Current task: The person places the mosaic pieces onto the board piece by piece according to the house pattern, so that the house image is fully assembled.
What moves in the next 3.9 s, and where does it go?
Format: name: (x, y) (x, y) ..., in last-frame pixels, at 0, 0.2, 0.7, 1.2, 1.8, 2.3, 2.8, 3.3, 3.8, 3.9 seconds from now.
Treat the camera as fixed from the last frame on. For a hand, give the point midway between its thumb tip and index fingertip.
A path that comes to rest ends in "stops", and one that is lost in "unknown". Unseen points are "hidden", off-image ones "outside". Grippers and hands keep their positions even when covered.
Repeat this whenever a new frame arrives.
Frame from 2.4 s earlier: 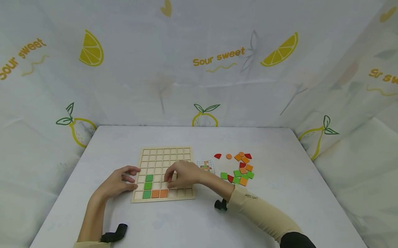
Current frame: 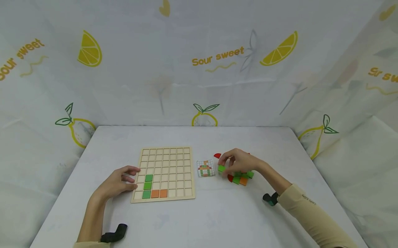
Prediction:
green square tile: (221, 168) (215, 167) (190, 169) (173, 176) stops
right hand: (226, 172) (220, 170) (194, 172) (176, 179) (177, 177) (193, 164) (222, 162) (239, 173) stops

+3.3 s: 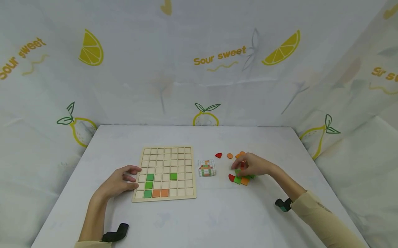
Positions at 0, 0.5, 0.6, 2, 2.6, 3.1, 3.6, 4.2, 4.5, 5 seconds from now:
green square tile: (239, 173) (239, 172) (239, 172) (237, 170) (220, 166) (194, 171) (175, 181) (173, 184) stops
right hand: (240, 173) (242, 174) (242, 174) (241, 172) (225, 168) (197, 175) (178, 185) (179, 185) (185, 178) (209, 168)

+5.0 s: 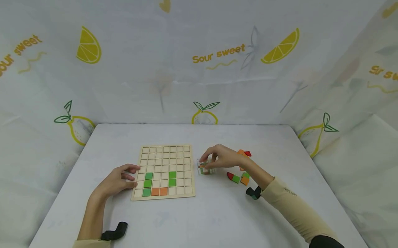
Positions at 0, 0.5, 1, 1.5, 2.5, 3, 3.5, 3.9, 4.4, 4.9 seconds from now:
green square tile: (236, 179) (236, 179) (236, 179) (236, 178) (219, 170) (191, 175) (174, 186) (172, 190) stops
right hand: (208, 166) (233, 172) (240, 181) (241, 180) (224, 172) (195, 178) (179, 189) (176, 193) (181, 186) (200, 160)

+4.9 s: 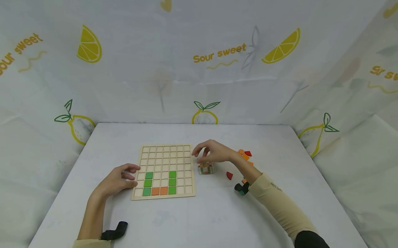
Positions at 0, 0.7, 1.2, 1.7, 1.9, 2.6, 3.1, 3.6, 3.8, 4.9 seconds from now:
orange square tile: (245, 157) (245, 157) (245, 157) (245, 157) (245, 157) (245, 157) (245, 157) (245, 157) (246, 156) (204, 146)
right hand: (200, 160) (230, 148) (243, 151) (252, 155) (252, 157) (251, 158) (251, 158) (252, 158) (252, 157) (208, 149)

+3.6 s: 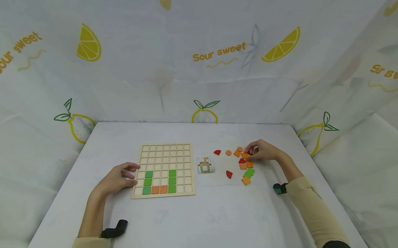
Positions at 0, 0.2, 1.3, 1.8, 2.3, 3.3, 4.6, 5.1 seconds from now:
orange square tile: (245, 156) (245, 155) (204, 145) (169, 155) (162, 159) (148, 168) stops
right hand: (251, 157) (252, 156) (207, 148) (173, 158) unknown

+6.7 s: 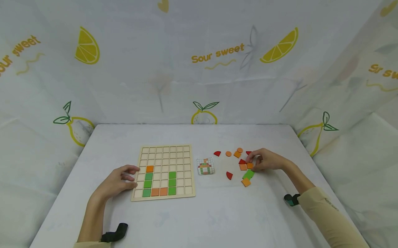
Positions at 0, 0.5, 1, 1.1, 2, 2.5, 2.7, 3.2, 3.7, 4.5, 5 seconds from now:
orange square tile: (250, 165) (249, 159) (234, 153) (231, 152) (179, 155) (159, 165) (159, 167) stops
right hand: (255, 167) (252, 161) (237, 155) (235, 155) (182, 158) (162, 168) (160, 169) (161, 170) (162, 169) (168, 166) (196, 153)

